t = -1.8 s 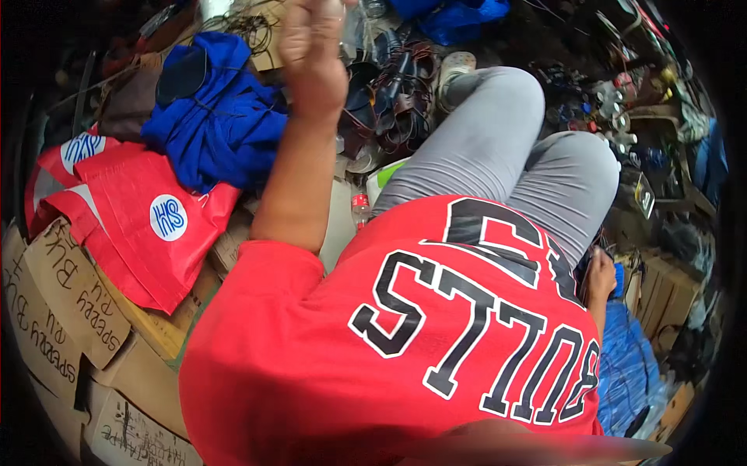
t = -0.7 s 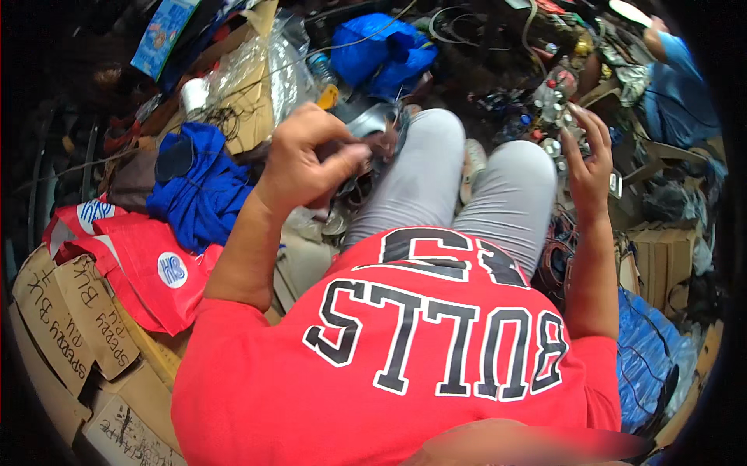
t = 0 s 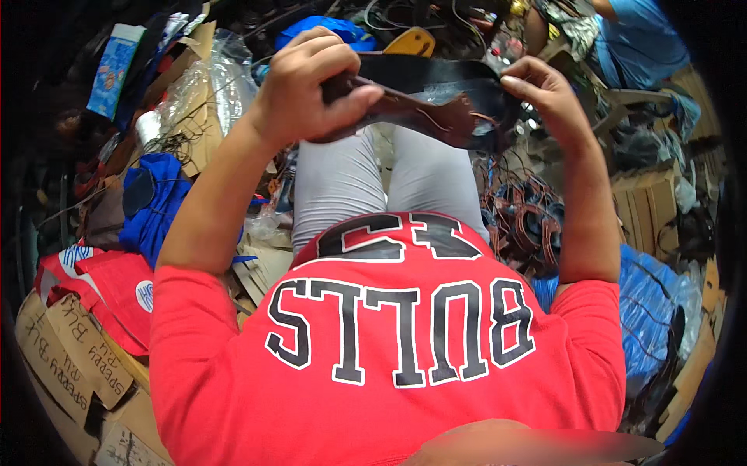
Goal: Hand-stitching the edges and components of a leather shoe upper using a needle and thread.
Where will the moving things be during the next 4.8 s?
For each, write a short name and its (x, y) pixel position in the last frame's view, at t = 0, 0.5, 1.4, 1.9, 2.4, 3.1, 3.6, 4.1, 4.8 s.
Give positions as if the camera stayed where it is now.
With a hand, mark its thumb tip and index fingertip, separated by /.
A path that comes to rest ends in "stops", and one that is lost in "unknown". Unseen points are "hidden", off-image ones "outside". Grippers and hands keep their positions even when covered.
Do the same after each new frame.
black and brown leather shoe upper: (420, 100) (437, 126) (434, 142) (429, 137) (437, 145) (435, 152) stops
black thread: hidden hidden hidden hidden (476, 178) (472, 171) (473, 156) (456, 177) (463, 175)
left hand: (373, 93)/(353, 69) (429, 157)/(459, 141) (421, 172)/(426, 152) (261, 61)/(269, 79) (426, 183)/(437, 167) (422, 191)/(431, 177) (446, 148)/(444, 134) (465, 157)/(466, 145) (448, 154)/(453, 152)
right hand: (506, 82)/(500, 77) (486, 136)/(495, 140) (451, 141)/(464, 149) (451, 147)/(467, 146) (464, 148)/(476, 150) (479, 146)/(499, 144) (517, 120)/(503, 107) (475, 137)/(471, 117) (469, 158)/(472, 151)

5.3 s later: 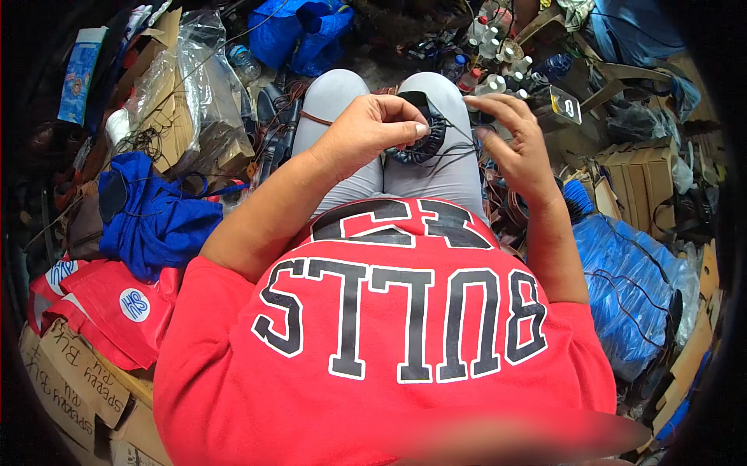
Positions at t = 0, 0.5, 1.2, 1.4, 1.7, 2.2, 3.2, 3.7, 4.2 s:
sewing needle: (432, 128) (450, 121) (440, 107) (444, 111) (436, 108) (432, 111) (426, 96) (414, 101) (416, 104)
black thread: (455, 147) (454, 149) (454, 146) (455, 148) (448, 154) (444, 156) (440, 152) stops
left hand: (425, 130)/(427, 130) (424, 139)/(422, 138) (421, 120)/(415, 75) (432, 125)/(433, 113) (423, 115)/(422, 118) (423, 113)/(423, 118) (418, 109)/(415, 105) (404, 108)/(407, 98) (408, 114)/(410, 106)
right hand: (480, 125)/(477, 104) (453, 116)/(453, 116) (465, 97)/(454, 103) (465, 97)/(452, 102) (445, 125)/(453, 113) (440, 129)/(436, 125) (436, 103)/(436, 97) (441, 107)/(438, 91) (430, 116)/(429, 106)

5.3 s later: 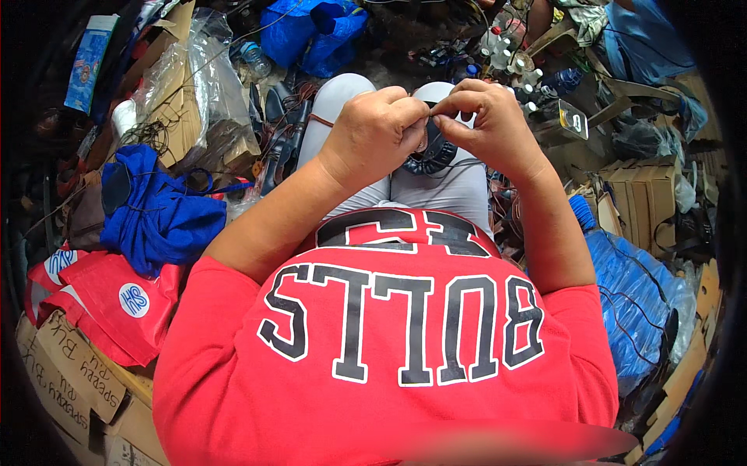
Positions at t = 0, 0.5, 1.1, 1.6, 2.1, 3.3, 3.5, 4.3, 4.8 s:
sewing needle: (428, 113) (432, 112) (426, 110) (430, 112) (429, 111) (426, 111) (424, 104) (421, 97) (389, 86)
black thread: (462, 163) (462, 164) (462, 164) (461, 164) (461, 163) (463, 163) (464, 163) (455, 172) (479, 162)
left hand: (418, 121)/(424, 113) (420, 123)/(422, 117) (415, 122)/(420, 114) (417, 126)/(419, 120) (418, 123)/(419, 117) (414, 126)/(415, 120) (415, 121)/(409, 117) (416, 105)/(418, 112) (415, 147)/(408, 149)
right hand: (447, 123)/(440, 112) (442, 121)/(443, 114) (437, 115)/(433, 97) (435, 119)/(436, 117) (436, 114)/(437, 115) (440, 115)/(439, 107) (441, 100)/(443, 92) (426, 97)/(424, 95) (485, 24)/(481, 23)

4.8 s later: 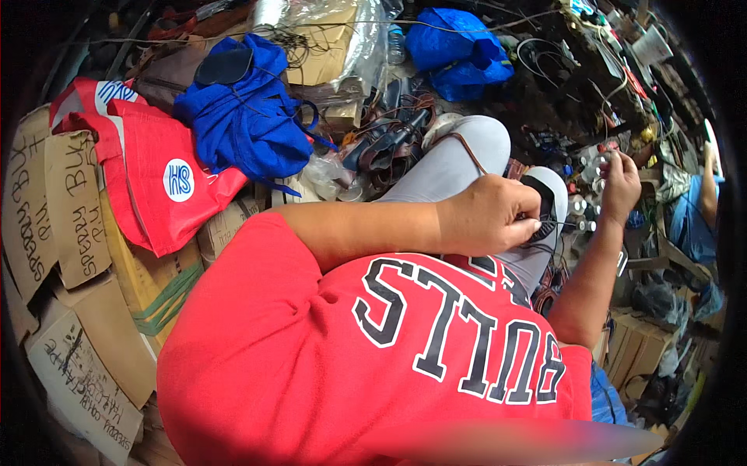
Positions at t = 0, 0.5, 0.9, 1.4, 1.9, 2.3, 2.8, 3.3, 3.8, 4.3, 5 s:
sewing needle: (529, 154) (511, 131) (483, 142) (474, 137) (476, 148) (475, 148) (474, 150) hidden hidden hidden hidden
black thread: (544, 247) (464, 187) (447, 200) (438, 195) stops
left hand: (531, 214)/(525, 212) (425, 168)/(435, 130) (463, 151)/(464, 128) (469, 144)/(468, 141) (473, 152)/(473, 153) (473, 154)/(474, 156) (471, 151)/(472, 157) (300, 42)/(297, 39) (311, 25)/(312, 21) (308, 26)/(308, 22) (304, 15)/(302, 16)
right hand: (607, 146)/(603, 143) (525, 131)/(521, 118) (508, 130)/(508, 124) (500, 134)/(487, 124) (489, 137)/(479, 133) (485, 138)/(479, 137) (484, 139)/(479, 137) (591, 167)/(587, 154) (610, 208)/(606, 198) (607, 211)/(604, 204) (569, 238)/(566, 233)

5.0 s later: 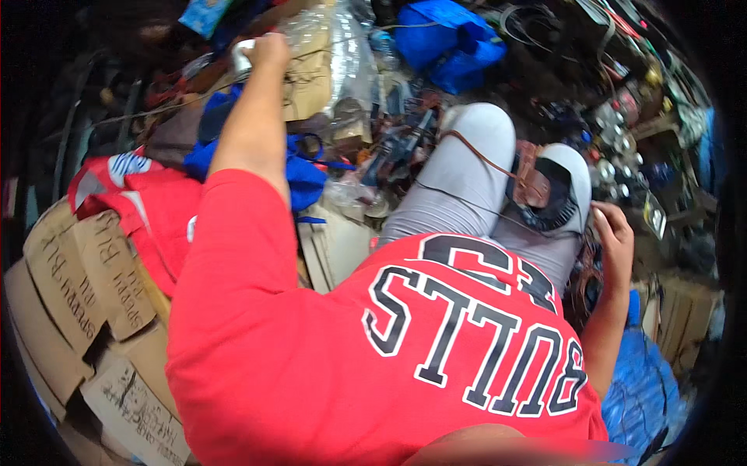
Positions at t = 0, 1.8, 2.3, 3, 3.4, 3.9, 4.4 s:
sewing needle: hidden hidden hidden (552, 203) (531, 189) (559, 174) hidden
black thread: (458, 198) (458, 198) (458, 198) (458, 198) (458, 198) (458, 198) (574, 227)
left hand: (285, 45)/(285, 45) (553, 240)/(558, 235) (600, 183)/(604, 151) (533, 200)/(532, 207) (522, 189)/(522, 183) (551, 177)/(557, 169) (623, 186)/(617, 182)
right hand: (597, 214)/(594, 209) (565, 250)/(568, 226) (685, 235)/(678, 230) (664, 234)/(661, 226) (583, 238)/(583, 227) (581, 180)/(586, 158) (649, 189)/(636, 168)

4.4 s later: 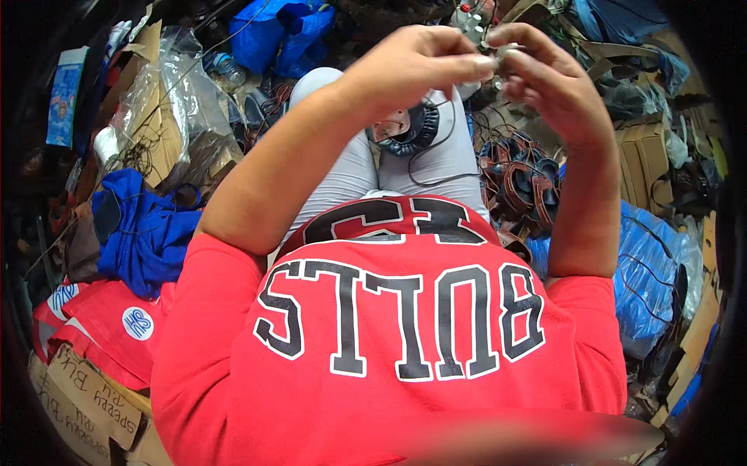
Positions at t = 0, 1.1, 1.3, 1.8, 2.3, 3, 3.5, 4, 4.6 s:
sewing needle: hidden (395, 121) (393, 124) (385, 118) (389, 120) (384, 119) (389, 121) (376, 118) (398, 119)
black thread: (446, 135) (447, 133) (447, 133) (413, 167) stops
left hand: (480, 66)/(476, 66) (394, 121)/(403, 145) (390, 126)/(399, 151) (392, 133)/(389, 100) (388, 113)/(380, 108) (396, 128)/(392, 101) (395, 128)/(400, 121) (392, 124)/(394, 107) (396, 124)/(395, 117)
right hand: (515, 53)/(491, 41) (538, 96)/(533, 80) (486, 105)/(481, 79) (425, 113)/(415, 120) (416, 120)/(411, 130) (420, 111)/(409, 117) (419, 116)/(414, 113) (417, 119)/(411, 121) (415, 118)/(411, 122)

